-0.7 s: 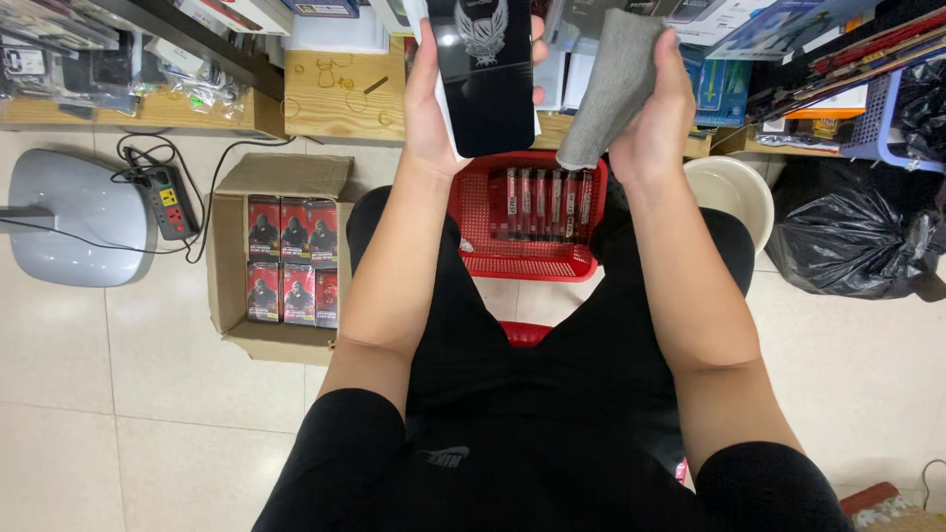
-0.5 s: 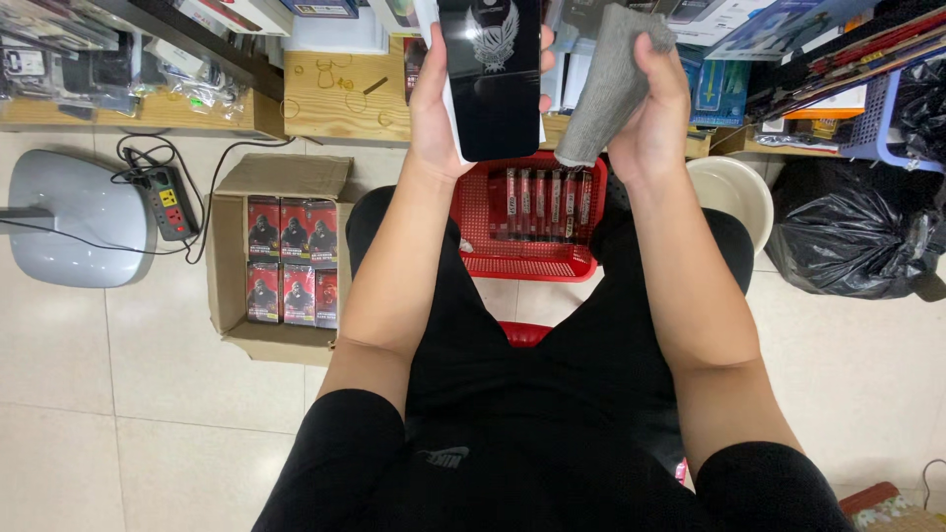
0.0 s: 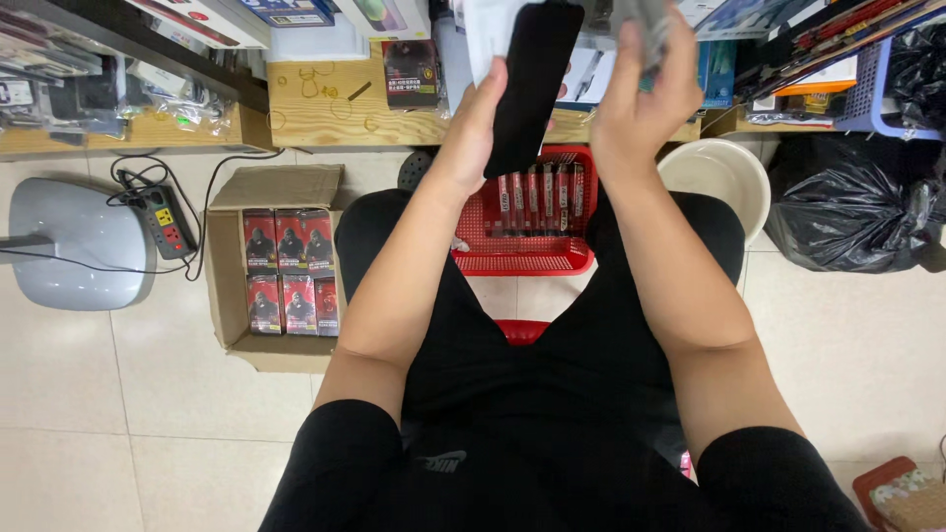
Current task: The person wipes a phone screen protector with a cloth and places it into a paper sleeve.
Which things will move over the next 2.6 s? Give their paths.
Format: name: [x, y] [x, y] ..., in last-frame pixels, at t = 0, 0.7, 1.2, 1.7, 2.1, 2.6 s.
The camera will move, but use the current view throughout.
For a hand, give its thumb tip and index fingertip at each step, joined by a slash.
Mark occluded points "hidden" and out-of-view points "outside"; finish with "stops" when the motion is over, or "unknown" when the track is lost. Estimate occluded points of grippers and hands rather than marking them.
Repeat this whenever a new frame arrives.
black screen protector with white paper sleeve: [528, 86] [496, 113] [435, 64] [439, 67] [472, 80] [475, 84]
gray cleaning cloth: [645, 27] [548, 52] [475, 126] [610, 70] [715, 36] [725, 52]
left hand: [498, 61]/[555, 63] [483, 65]/[529, 43] [374, 23]/[462, 15] [370, 35]/[461, 1] [412, 45]/[508, 27] [415, 48]/[505, 27]
right hand: [628, 33]/[644, 10] [501, 90]/[507, 54] [444, 178]/[429, 159] [661, 34]/[643, 10] outside [761, 39]/[768, 46]

